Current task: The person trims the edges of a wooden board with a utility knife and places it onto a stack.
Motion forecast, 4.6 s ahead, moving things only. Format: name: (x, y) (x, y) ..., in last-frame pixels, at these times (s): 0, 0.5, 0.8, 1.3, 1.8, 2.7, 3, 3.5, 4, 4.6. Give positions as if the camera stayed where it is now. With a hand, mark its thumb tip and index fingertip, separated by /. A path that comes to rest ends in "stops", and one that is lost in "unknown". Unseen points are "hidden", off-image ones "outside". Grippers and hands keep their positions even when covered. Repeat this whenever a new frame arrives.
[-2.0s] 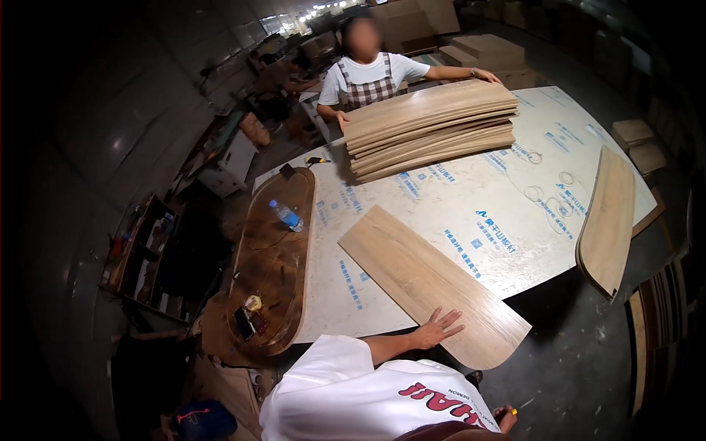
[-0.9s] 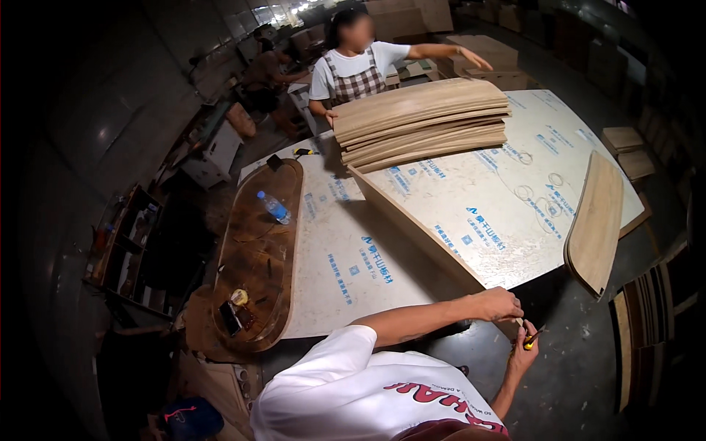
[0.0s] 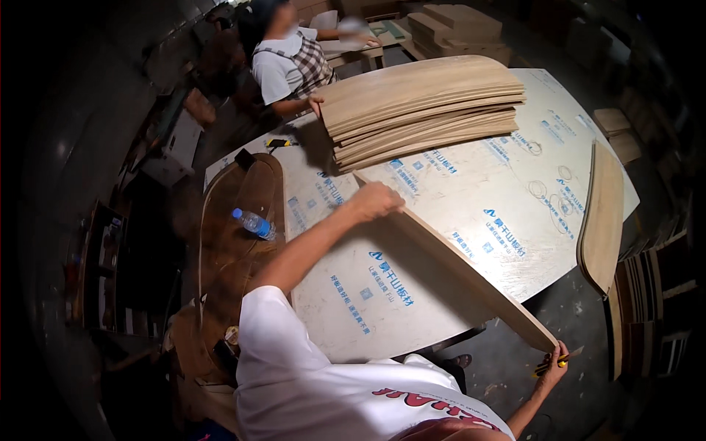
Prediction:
light wooden board with rounded corner: (455, 262) (456, 261) (454, 262) (443, 285) (422, 313) (433, 322) (429, 320) (437, 317) (496, 259) (499, 248)
yellow and black utility knife: (555, 363) (552, 360) (550, 364) (535, 370) (514, 380) (493, 410) (494, 399) (512, 387) (588, 291) (603, 255)
left hand: (397, 208)/(396, 207) (372, 176)/(371, 168) (376, 192)/(374, 182) (357, 186)/(353, 185) (343, 223)/(340, 223) (325, 238)/(328, 241) (319, 235)/(321, 239) (317, 244)/(317, 252) (291, 253)/(301, 254) (443, 304)/(432, 285)
right hand: (558, 346)/(558, 343) (560, 344)/(561, 340) (562, 348)/(559, 343) (550, 349)/(539, 358) (516, 365)/(513, 374) (494, 398)/(491, 399) (498, 387)/(496, 388) (519, 374)/(516, 376) (595, 274)/(591, 272) (607, 241)/(604, 237)

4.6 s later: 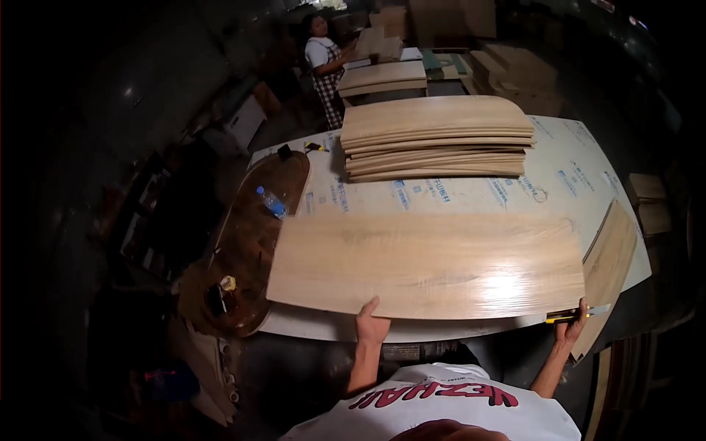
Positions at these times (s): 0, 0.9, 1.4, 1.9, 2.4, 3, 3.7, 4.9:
light wooden board with rounded corner: (428, 266) (444, 162) (429, 128) (424, 117) (427, 108) stops
light wooden board with rounded corner: (609, 262) (609, 262) (609, 262) (609, 262) (609, 262) (589, 278) (588, 278) (566, 324)
yellow and black utility knife: (574, 315) (561, 184) (534, 146) (530, 132) (577, 280) (579, 335) (564, 373) (504, 429)
left hand: (368, 302)/(369, 285) (390, 193)/(384, 179) (375, 147)/(382, 152) (383, 133)/(389, 140) (440, 267)/(443, 273) (452, 321)/(453, 324) (546, 314)/(542, 318) (544, 317)/(542, 326)
right hand: (581, 300)/(579, 296) (562, 170)/(560, 172) (522, 140)/(521, 140) (521, 128)/(524, 133) (571, 274)/(573, 279) (575, 339)/(579, 341) (571, 355)/(569, 353) (522, 420)/(517, 424)

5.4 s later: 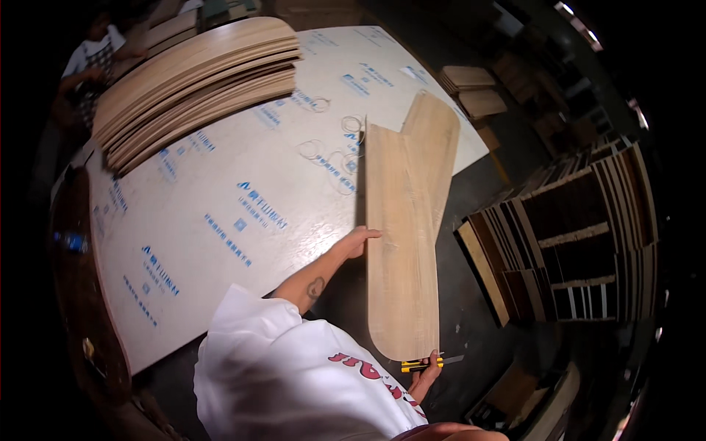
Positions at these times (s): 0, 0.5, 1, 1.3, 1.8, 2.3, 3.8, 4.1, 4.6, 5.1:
light wooden board with rounded corner: (402, 240) (295, 304) (248, 308) (236, 273) (218, 261) (224, 276) (231, 281) (232, 281) (235, 281) (220, 273)
yellow and black utility knife: (428, 363) (431, 358) (397, 322) (375, 317) (340, 343) (353, 341) (346, 331) (354, 344) (340, 333) (332, 338)
left hand: (380, 233)/(385, 232) (242, 292)/(247, 278) (176, 289)/(181, 276) (173, 251)/(182, 244) (181, 238)/(175, 234) (228, 253)/(213, 241) (227, 252)/(212, 238) (228, 253)/(213, 240) (225, 251)/(210, 239) (212, 270)/(197, 260)
right hand: (434, 350)/(432, 353) (427, 352)/(429, 339) (387, 315)/(382, 309) (367, 308)/(367, 305) (337, 327)/(338, 329) (349, 339)/(351, 336) (350, 342)/(354, 332) (358, 351)/(359, 347) (329, 335)/(332, 325) (322, 330)/(325, 325)

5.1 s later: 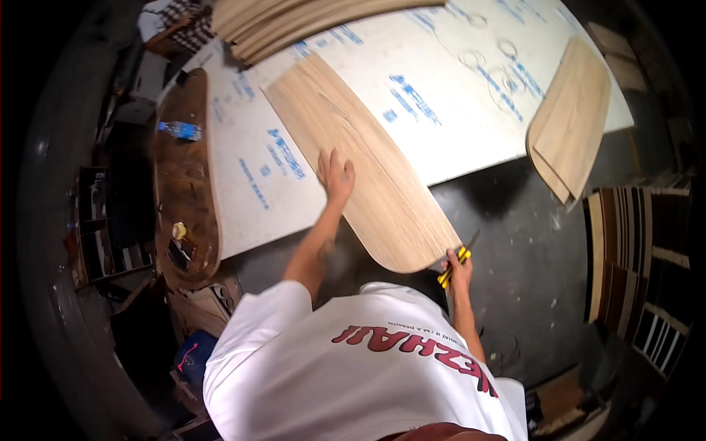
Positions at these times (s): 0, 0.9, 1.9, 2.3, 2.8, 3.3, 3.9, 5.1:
light wooden board with rounded corner: (359, 163) (276, 49) (354, 126) (355, 145) (356, 158) (358, 162) (359, 164) (363, 166)
yellow and black utility knife: (457, 262) (437, 268) (403, 324) (411, 323) (406, 320) (418, 274) (411, 275) (403, 284)
left hand: (346, 163)/(330, 151) (221, 67)/(229, 56) (319, 132)/(341, 125) (321, 157)/(342, 151) (322, 185)/(345, 179) (387, 167)/(387, 145) stops
right hand: (450, 250)/(454, 246) (436, 251)/(431, 251) (414, 314)/(412, 311) (422, 310)/(418, 308) (410, 310)/(412, 308) (413, 276)/(422, 273) (407, 274)/(405, 279) (402, 274)/(408, 273)

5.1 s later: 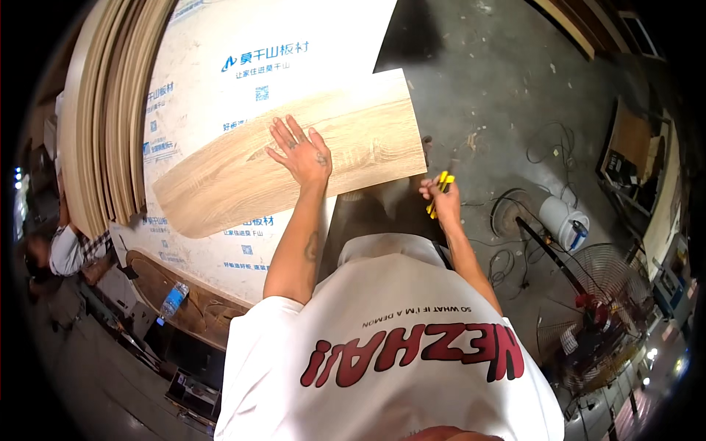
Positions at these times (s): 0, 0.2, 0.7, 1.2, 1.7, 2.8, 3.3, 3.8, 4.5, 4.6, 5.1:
light wooden board with rounded corner: (296, 152) (287, 154) (274, 150) (263, 174) (277, 187) (289, 175) (308, 210) (314, 221) stops
yellow and black utility knife: (440, 190) (430, 186) (438, 180) (442, 193) (481, 251) (397, 274) (378, 290) (379, 286) (380, 284) (379, 284) (377, 279)
left hand: (312, 131)/(287, 118) (313, 127)/(287, 114) (269, 217)/(269, 208) (248, 209)/(250, 200) (254, 131)/(206, 143) (312, 177)/(290, 160) (308, 188)/(286, 170) (307, 185)/(284, 170) (302, 182)/(276, 167) stops
right hand: (430, 183)/(433, 177) (420, 178)/(425, 164) (427, 169)/(432, 156) (429, 179)/(437, 157) (466, 237)/(469, 228) (393, 274)/(390, 268) (381, 299)/(385, 290) (381, 295)/(384, 289) (383, 294)/(386, 287) (383, 293)/(386, 286) (382, 289)/(383, 281)

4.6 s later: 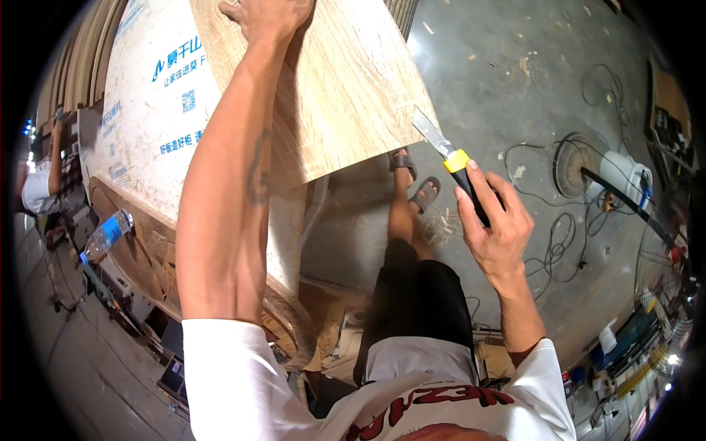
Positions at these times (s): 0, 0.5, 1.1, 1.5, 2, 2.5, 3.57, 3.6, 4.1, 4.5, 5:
light wooden board with rounded corner: (318, 61) (323, 61) (317, 56) (302, 31) outside hidden outside outside outside outside outside
yellow and black utility knife: (456, 164) (451, 147) (430, 79) (391, 5) outside outside hidden hidden hidden hidden hidden
right hand: (462, 193)/(472, 165) (461, 178)/(468, 146) (445, 107)/(446, 75) (408, 26)/(407, 1) outside outside unknown

